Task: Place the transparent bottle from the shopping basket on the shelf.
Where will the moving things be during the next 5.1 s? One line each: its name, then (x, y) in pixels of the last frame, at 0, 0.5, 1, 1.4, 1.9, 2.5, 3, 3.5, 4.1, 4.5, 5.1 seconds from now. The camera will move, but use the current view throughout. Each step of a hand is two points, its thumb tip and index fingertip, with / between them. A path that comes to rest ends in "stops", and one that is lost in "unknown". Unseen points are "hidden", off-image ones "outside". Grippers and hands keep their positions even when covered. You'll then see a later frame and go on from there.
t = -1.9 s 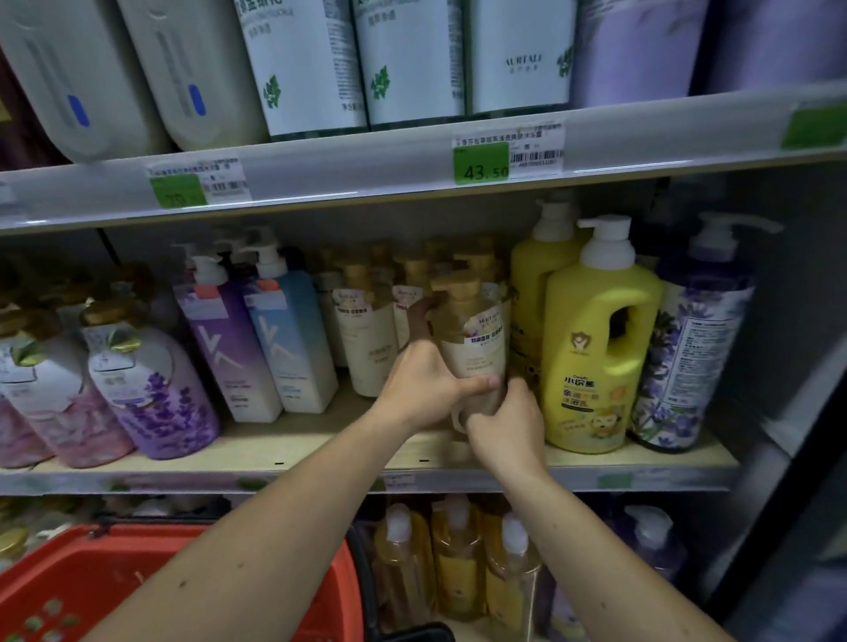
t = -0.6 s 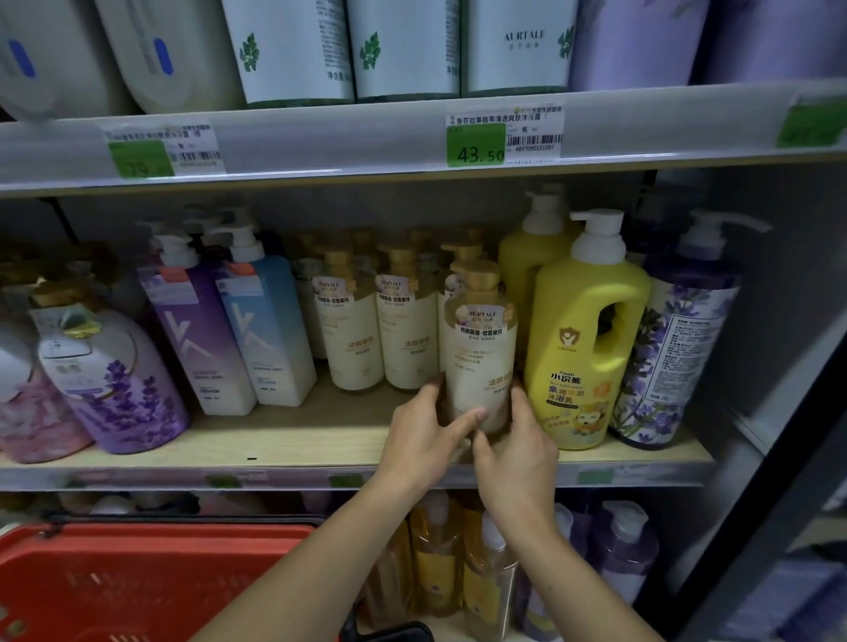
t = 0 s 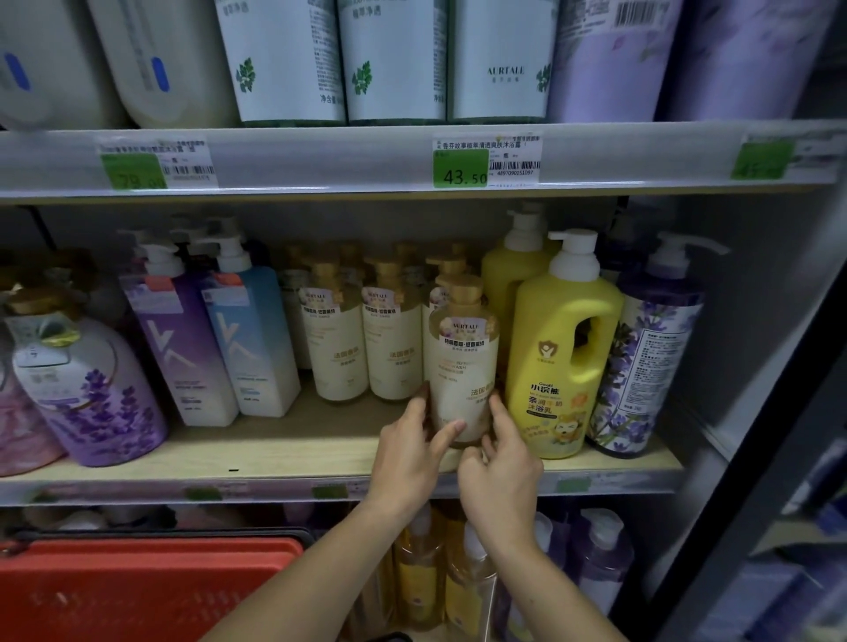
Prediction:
transparent pump bottle with cream label and gold cap: hidden hidden outside outside outside outside (180, 406) (353, 382) (378, 375) (380, 372) (388, 367)
left hand: (460, 419)/(440, 400) (287, 488)/(292, 447) outside outside outside outside (135, 315)/(137, 243) (337, 307)/(326, 299) (367, 313)/(363, 308) (390, 430)/(374, 382) (397, 413)/(375, 392)
right hand: (472, 455)/(493, 392) (291, 464)/(287, 426) outside outside outside (16, 631)/outside (232, 421)/(212, 434) (396, 411)/(374, 410) (372, 441)/(400, 401) (369, 436)/(399, 400) (388, 428)/(426, 392)

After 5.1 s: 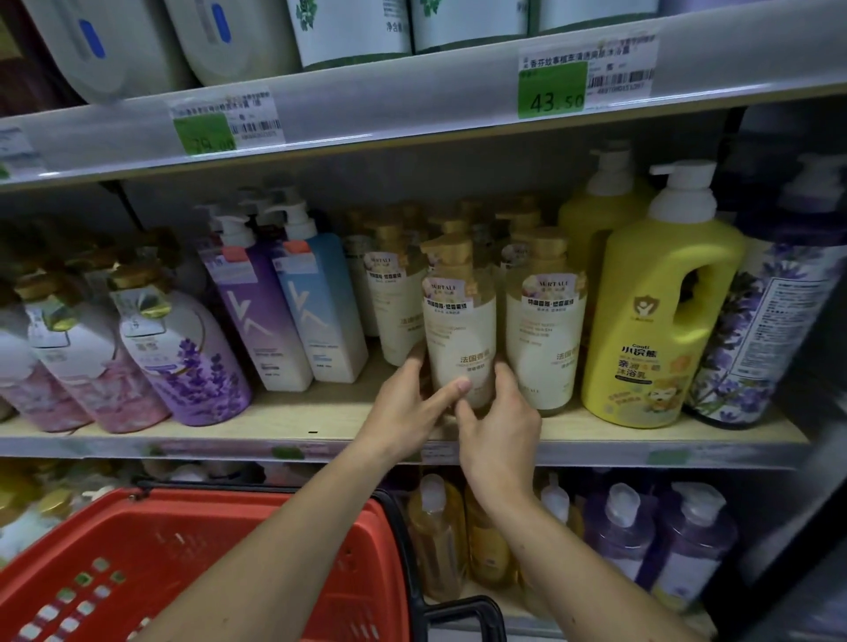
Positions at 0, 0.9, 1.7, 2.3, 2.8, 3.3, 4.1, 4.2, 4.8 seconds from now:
transparent pump bottle with cream label and gold cap: hidden hidden outside outside outside (188, 470) (375, 347) (375, 343) (383, 335)
left hand: (470, 379)/(445, 358) (424, 397)/(413, 372) outside outside outside (153, 396)/(153, 362) (352, 278)/(352, 254) (354, 267)/(354, 260) (379, 276)/(378, 272)
right hand: (461, 394)/(498, 357) (465, 420)/(487, 363) outside outside outside (290, 478)/(271, 483) (417, 412)/(405, 409) (421, 410)/(405, 416) (391, 409)/(404, 401)

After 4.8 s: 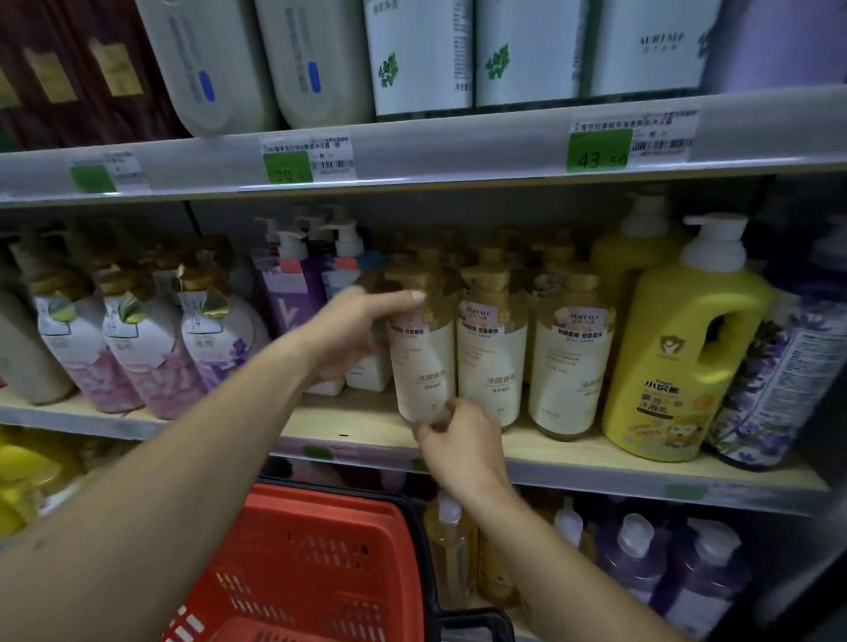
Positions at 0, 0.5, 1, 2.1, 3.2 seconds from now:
left hand: (423, 297)/(419, 292) (436, 401)/(408, 375) (444, 410)/(408, 379) (498, 294)/(493, 285) (414, 294)/(415, 281)
right hand: (422, 419)/(433, 413) (425, 402)/(453, 349) (448, 404)/(456, 355) (566, 293)/(576, 284) (469, 297)/(487, 286)

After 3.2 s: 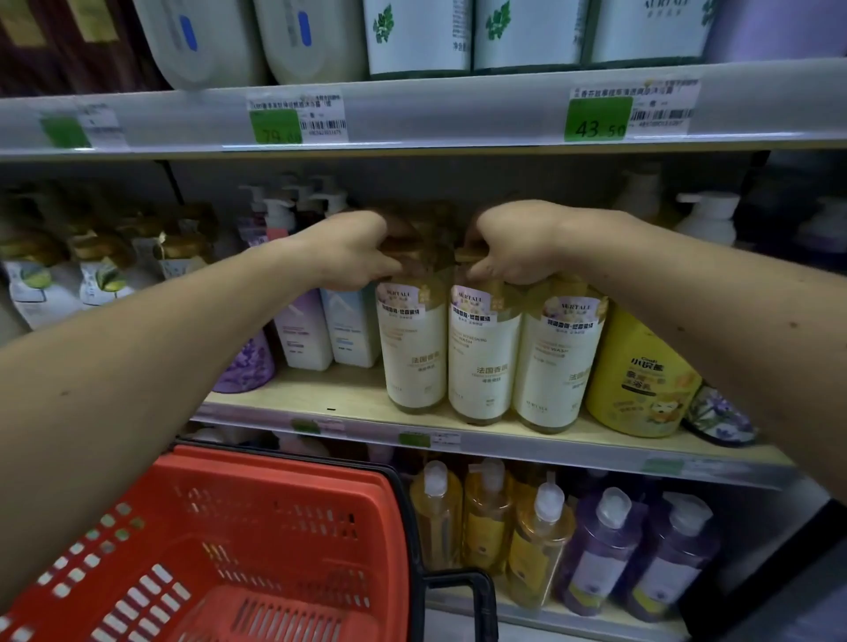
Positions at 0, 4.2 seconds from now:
transparent pump bottle with cream label and gold cap: (483, 342) (480, 361)
left hand: (405, 267)/(406, 255) (286, 227)/(285, 220)
right hand: (461, 272)/(479, 261) (346, 229)/(359, 233)

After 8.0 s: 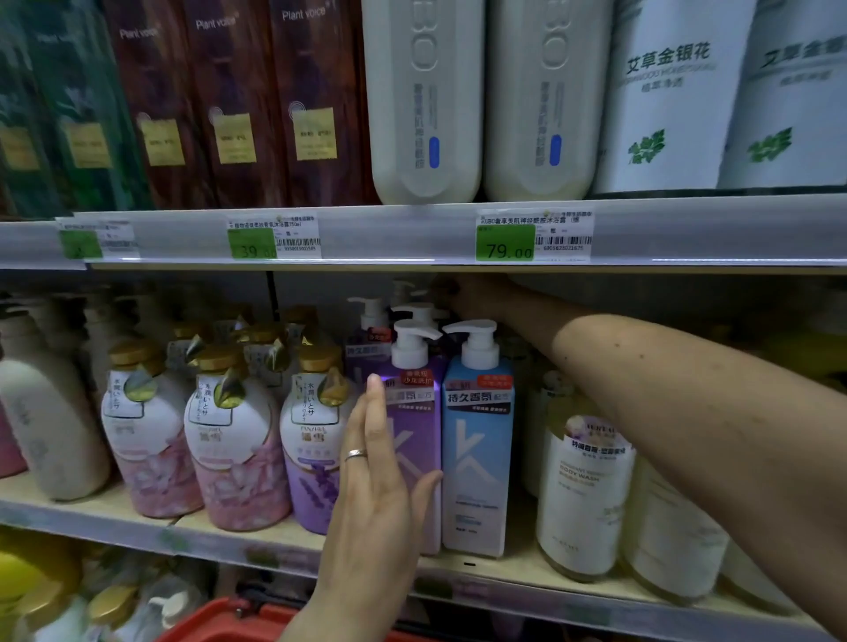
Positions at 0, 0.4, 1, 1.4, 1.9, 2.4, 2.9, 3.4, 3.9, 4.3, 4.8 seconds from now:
purple K pump bottle: (410, 457) (408, 452) (406, 445) (406, 445) (405, 448) (403, 447) (399, 450) (397, 445) (401, 445) (394, 442) (407, 460)
blue K pump bottle: (476, 457) (476, 457) (476, 457) (476, 457) (476, 455) (471, 448) (467, 453) (465, 448) (466, 444) (462, 443) (478, 461)

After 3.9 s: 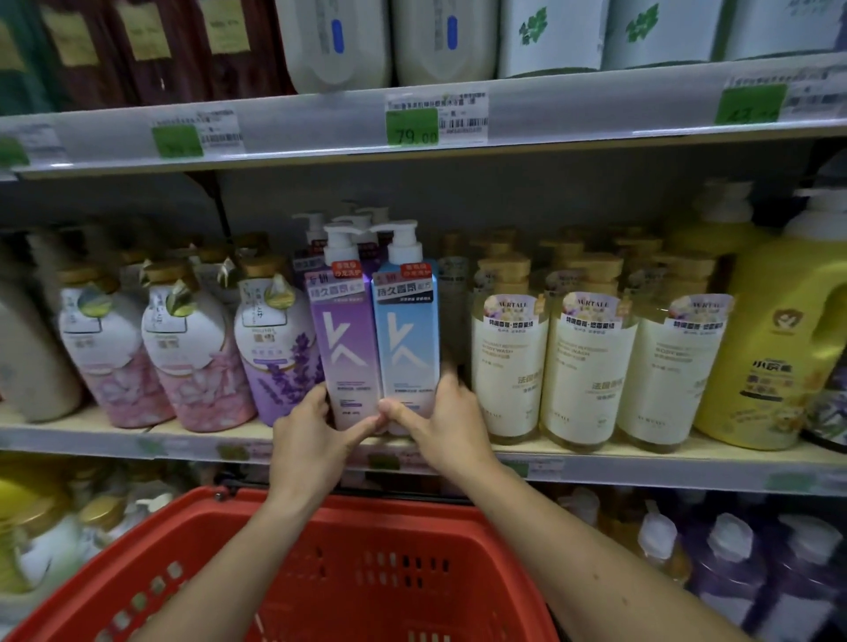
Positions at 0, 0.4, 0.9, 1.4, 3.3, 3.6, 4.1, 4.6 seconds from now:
transparent pump bottle with cream label and gold cap: (671, 360) (671, 360) (671, 360) (664, 356) (637, 358) hidden hidden hidden
left hand: (391, 411)/(356, 388) (387, 421)/(352, 391) (505, 457)/(467, 400) (543, 424)/(489, 386) (340, 429)/(342, 426) (226, 331)/(200, 305) (292, 357)/(270, 352) (290, 354)/(264, 353)
right hand: (380, 397)/(431, 371) (382, 405)/(435, 380) (655, 450)/(700, 407) (624, 430)/(671, 378) (518, 472)/(527, 428) (257, 448)/(277, 424) (264, 405)/(331, 378) (271, 407)/(336, 383)

